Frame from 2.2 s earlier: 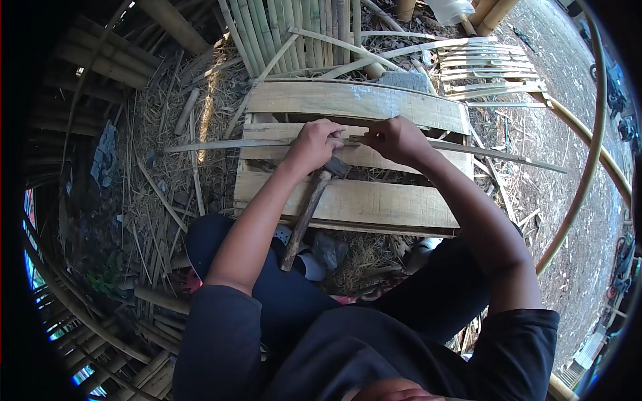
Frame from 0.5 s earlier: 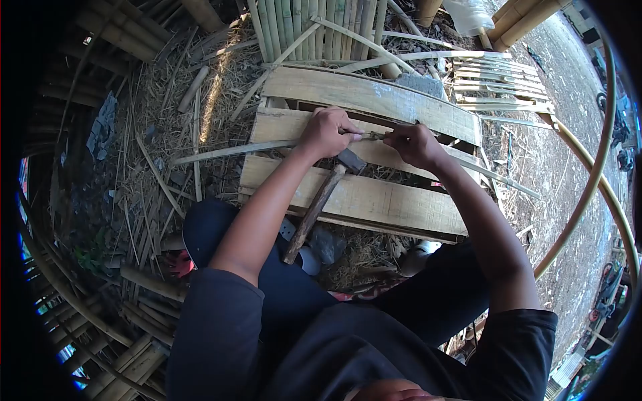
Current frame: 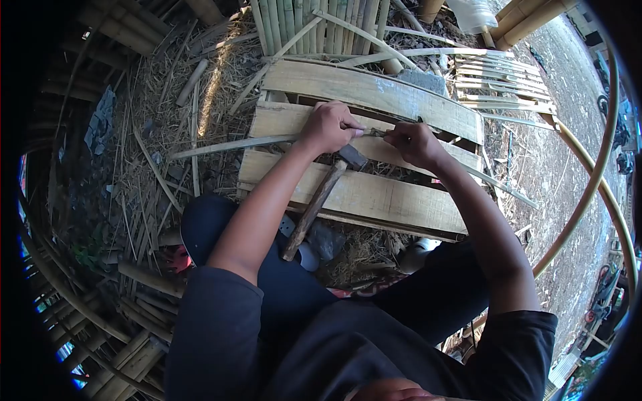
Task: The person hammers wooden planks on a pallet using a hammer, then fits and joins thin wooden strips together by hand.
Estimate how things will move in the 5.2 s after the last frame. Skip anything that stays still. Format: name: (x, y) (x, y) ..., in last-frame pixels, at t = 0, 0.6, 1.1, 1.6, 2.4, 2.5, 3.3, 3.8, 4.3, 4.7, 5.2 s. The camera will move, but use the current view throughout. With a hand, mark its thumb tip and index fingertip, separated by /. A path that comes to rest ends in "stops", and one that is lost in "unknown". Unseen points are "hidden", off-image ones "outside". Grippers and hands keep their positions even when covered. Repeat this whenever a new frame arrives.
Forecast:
thin bamboo strip: (266, 139) (269, 139) (272, 139) (287, 135) (298, 144) (298, 145) (267, 159) stops
thin bamboo strip: (464, 167) (468, 174) (477, 183) (487, 173) (502, 181) (503, 181) (502, 202) (500, 201) (500, 199) (502, 198) (495, 190)
left hand: (358, 131)/(360, 125) (358, 132)/(360, 126) (360, 129)/(361, 123) (370, 139)/(371, 131) (382, 130)/(388, 121) (385, 126)/(389, 114) (374, 144)/(344, 150) (370, 161)/(340, 170) (366, 167)/(363, 161) (376, 168)/(365, 165) (380, 181)/(363, 182)
right hand: (388, 139)/(395, 140) (390, 142)/(395, 141) (394, 131)/(398, 131) (406, 122)/(410, 120) (417, 119)/(423, 118) (417, 118)/(423, 119) (396, 168)/(414, 167) (397, 182)/(412, 177) (399, 185)/(417, 182) (398, 187)/(417, 184) (393, 190)/(411, 181)

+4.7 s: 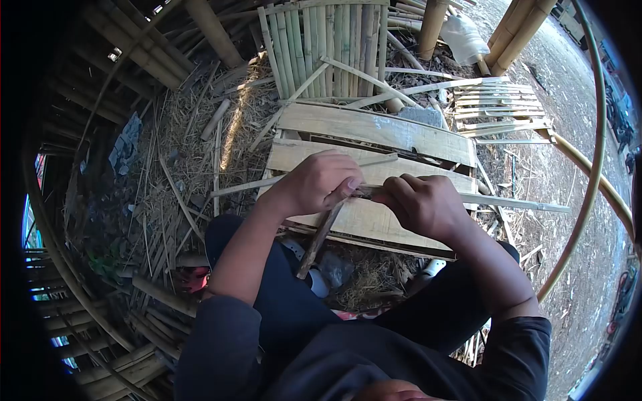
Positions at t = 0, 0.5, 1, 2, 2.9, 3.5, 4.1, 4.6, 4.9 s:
thin bamboo strip: (473, 198) (465, 192) (457, 173) (456, 227) (457, 217) (453, 225) (456, 226) (445, 225) (455, 231)
left hand: (359, 181)/(355, 183) (361, 190)/(353, 197) (358, 226)/(335, 211) (345, 263)/(328, 252) (352, 211)/(335, 192) (378, 235)/(347, 207) (367, 243)/(344, 221) (385, 221)/(396, 185) (383, 236)/(399, 189)
right hand: (382, 199)/(398, 196) (378, 202)/(393, 194) (380, 206)/(390, 200) (393, 257)/(392, 247) (383, 213)/(394, 210) (385, 224)/(397, 223) (385, 227)/(392, 226) (385, 219)/(382, 197) (390, 217)/(388, 202)

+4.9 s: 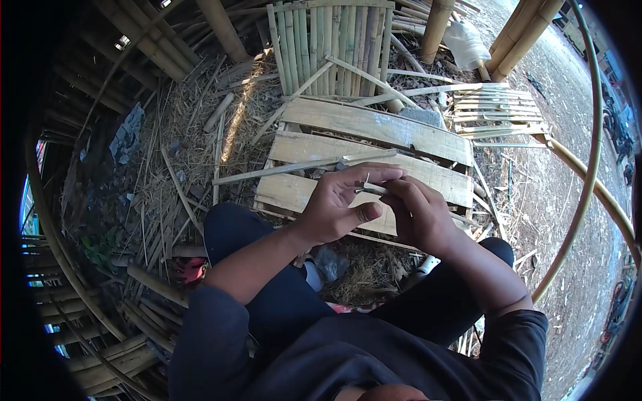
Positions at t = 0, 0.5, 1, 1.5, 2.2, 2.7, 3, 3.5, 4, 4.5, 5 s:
thin bamboo strip: (449, 214) (442, 213) (442, 216) (436, 214) (439, 216) (441, 215) (440, 216) (438, 215) (440, 216) (448, 216) (451, 220)
left hand: (381, 213)/(397, 173) (370, 203)/(389, 188) (386, 210)/(397, 177) (387, 206)/(402, 194) (392, 205)/(385, 180) (387, 201)/(369, 187) (387, 196)/(369, 180) (382, 196)/(367, 179) (377, 184)/(359, 183) (379, 174)/(360, 183) (372, 168)/(364, 193)
right hand: (388, 201)/(387, 185) (394, 198)/(394, 188) (394, 199)/(394, 188) (387, 204)/(392, 193) (391, 204)/(394, 186) (399, 193)/(401, 179) (398, 195)/(396, 183) (397, 195)/(395, 180) (389, 197)/(393, 182) stops

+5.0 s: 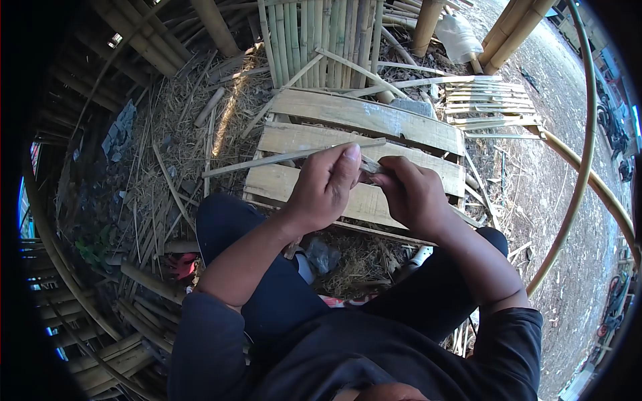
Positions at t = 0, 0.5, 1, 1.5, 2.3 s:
thin bamboo strip: (441, 204) (437, 200) (441, 190) (440, 187) (379, 248)
left hand: (357, 150)/(350, 177) (351, 141)/(359, 178) (347, 193)/(340, 206) (236, 82)/(223, 80) (365, 224)/(371, 197)
right hand: (376, 181)/(382, 164) (382, 178)/(390, 163) (402, 160)/(410, 148) (401, 155)/(410, 146) (292, 222)/(296, 204)

